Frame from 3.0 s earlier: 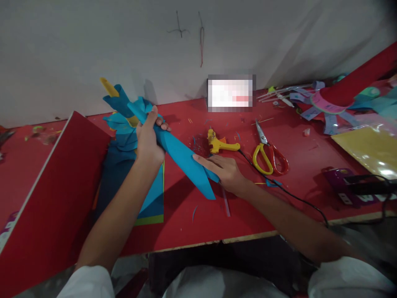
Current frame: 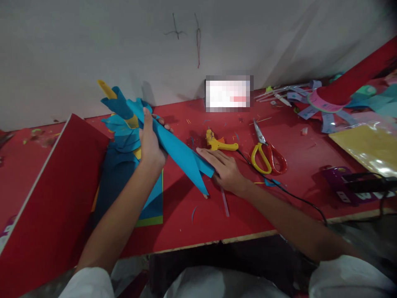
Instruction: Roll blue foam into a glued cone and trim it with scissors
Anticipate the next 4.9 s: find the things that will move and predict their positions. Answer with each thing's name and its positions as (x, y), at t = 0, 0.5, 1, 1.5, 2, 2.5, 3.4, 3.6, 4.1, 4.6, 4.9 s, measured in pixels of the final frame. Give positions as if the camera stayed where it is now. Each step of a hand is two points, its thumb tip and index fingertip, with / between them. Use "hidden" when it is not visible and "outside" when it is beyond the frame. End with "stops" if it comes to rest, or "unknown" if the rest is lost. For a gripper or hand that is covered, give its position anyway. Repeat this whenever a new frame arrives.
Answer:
blue foam sheet: (175, 149) (178, 144) (176, 148) (167, 146) (178, 157) (201, 169) (215, 196) (217, 198) (218, 199) (219, 202) (222, 202)
left hand: (149, 104)/(156, 119) (170, 111)/(167, 123) (156, 110)/(155, 119) (121, 101)/(145, 111) (149, 116)/(172, 119) (185, 135)/(185, 137) (190, 142)/(188, 141) (190, 143)/(188, 145) (185, 153)/(185, 148) (186, 147)/(186, 151) (192, 150)/(187, 154)
right hand: (209, 164)/(196, 148) (210, 164)/(197, 148) (205, 166)/(196, 152) (208, 165)/(197, 150) (225, 141)/(213, 139) (218, 141)/(214, 138) (208, 157)/(206, 126) (205, 161)/(205, 128) (209, 154)/(204, 130) (206, 154)/(202, 135) (203, 157)/(200, 136)

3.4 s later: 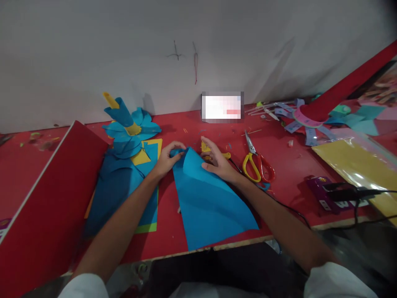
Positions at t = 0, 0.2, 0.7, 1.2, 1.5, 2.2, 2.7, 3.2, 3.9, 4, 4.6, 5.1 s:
blue foam sheet: (208, 203) (209, 204) (210, 205) (211, 208) (214, 209) (215, 211) (219, 212) (220, 209) (214, 196) (215, 196) (200, 203) (205, 207)
left hand: (186, 151)/(184, 149) (186, 151)/(184, 153) (181, 160)/(181, 156) (182, 155)/(182, 159) (188, 158)/(183, 162) (196, 161)/(192, 154) (196, 161)/(196, 154) (192, 158)/(192, 151) (181, 151)/(179, 145) (181, 151)/(179, 145) (177, 149)/(175, 146) (177, 152)/(177, 146)
right hand: (202, 165)/(202, 136) (200, 169)/(200, 138) (203, 163)/(200, 140) (200, 162)/(197, 144) (198, 165)/(196, 145) (198, 162)/(196, 157) (199, 162)/(203, 166) (201, 161)/(206, 165) stops

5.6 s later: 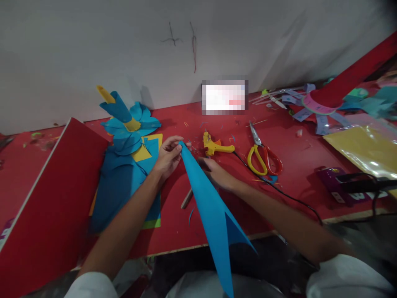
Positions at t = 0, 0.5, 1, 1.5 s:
blue foam sheet: (212, 211) (210, 212) (219, 206) (232, 201)
left hand: (182, 146)/(180, 140) (186, 145)/(184, 138) (185, 141)/(182, 137) (192, 147)/(200, 147)
right hand: (191, 171)/(195, 170) (198, 156)/(194, 163) (194, 170)/(190, 160) (209, 159)/(196, 161)

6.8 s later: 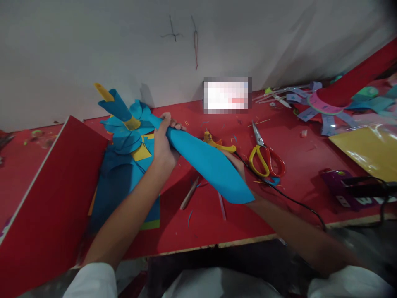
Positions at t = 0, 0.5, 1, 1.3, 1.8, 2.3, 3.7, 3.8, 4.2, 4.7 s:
blue foam sheet: (202, 159) (198, 166) (194, 160) (189, 155) (190, 155) (190, 157) (188, 158) (189, 156) (196, 143) (198, 135)
left hand: (171, 109)/(167, 120) (179, 110)/(176, 115) (173, 108)/(168, 116) (159, 105)/(157, 114) (162, 107)/(160, 117) (163, 110)/(158, 121) (162, 115)/(156, 125) (161, 113)/(157, 124) (155, 113)/(159, 116) (165, 108)/(160, 114)
right hand: (215, 158)/(210, 155) (208, 164)/(202, 154) (207, 161)/(203, 157) (211, 156)/(208, 159) (212, 158)/(207, 143) (214, 167)/(204, 154) (211, 169)/(196, 163) (212, 168)/(198, 162) (216, 158)/(208, 145) (216, 154)/(211, 138)

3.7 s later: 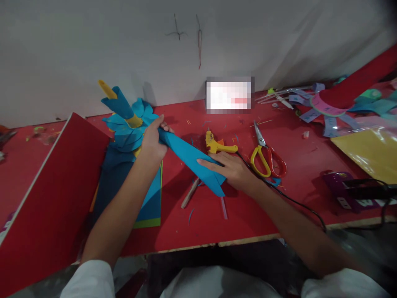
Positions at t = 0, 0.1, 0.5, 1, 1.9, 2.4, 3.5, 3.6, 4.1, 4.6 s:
blue foam sheet: (190, 156) (191, 155) (199, 142) (200, 134) (192, 147) (192, 151) (195, 154) (193, 152) (184, 147) (184, 145)
left hand: (165, 114)/(159, 123) (164, 112)/(159, 122) (158, 111)/(162, 115) (168, 106)/(163, 112) (158, 98)/(160, 115) (159, 98)/(158, 117) (172, 107)/(169, 121) (175, 108)/(172, 123) (159, 104)/(160, 113) (173, 107)/(170, 119)
right hand: (213, 168)/(198, 162) (214, 167)/(200, 160) (218, 157)/(210, 144) (218, 153)/(214, 137) (214, 160)/(206, 146) (217, 162)/(207, 152) (217, 165)/(207, 151) (216, 165)/(207, 151) (215, 165)/(204, 156) (217, 165)/(208, 163)

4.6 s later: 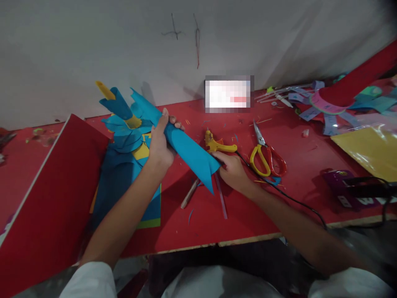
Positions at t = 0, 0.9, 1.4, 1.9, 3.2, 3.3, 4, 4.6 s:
blue foam sheet: (182, 145) (182, 148) (181, 146) (180, 144) (179, 146) (179, 148) (183, 149) (177, 155)
left hand: (170, 107)/(168, 119) (145, 96)/(145, 112) (134, 92)/(136, 107) (120, 88)/(132, 104) (113, 89)/(124, 99) (114, 90)/(126, 100) (150, 93)/(155, 112) (162, 99)/(159, 114)
right hand: (216, 165)/(207, 163) (214, 163)/(206, 155) (216, 158)/(208, 153) (215, 157)/(211, 155) (214, 162)/(208, 160) (214, 162)/(209, 160) (218, 158)/(209, 156) (223, 181)/(196, 155)

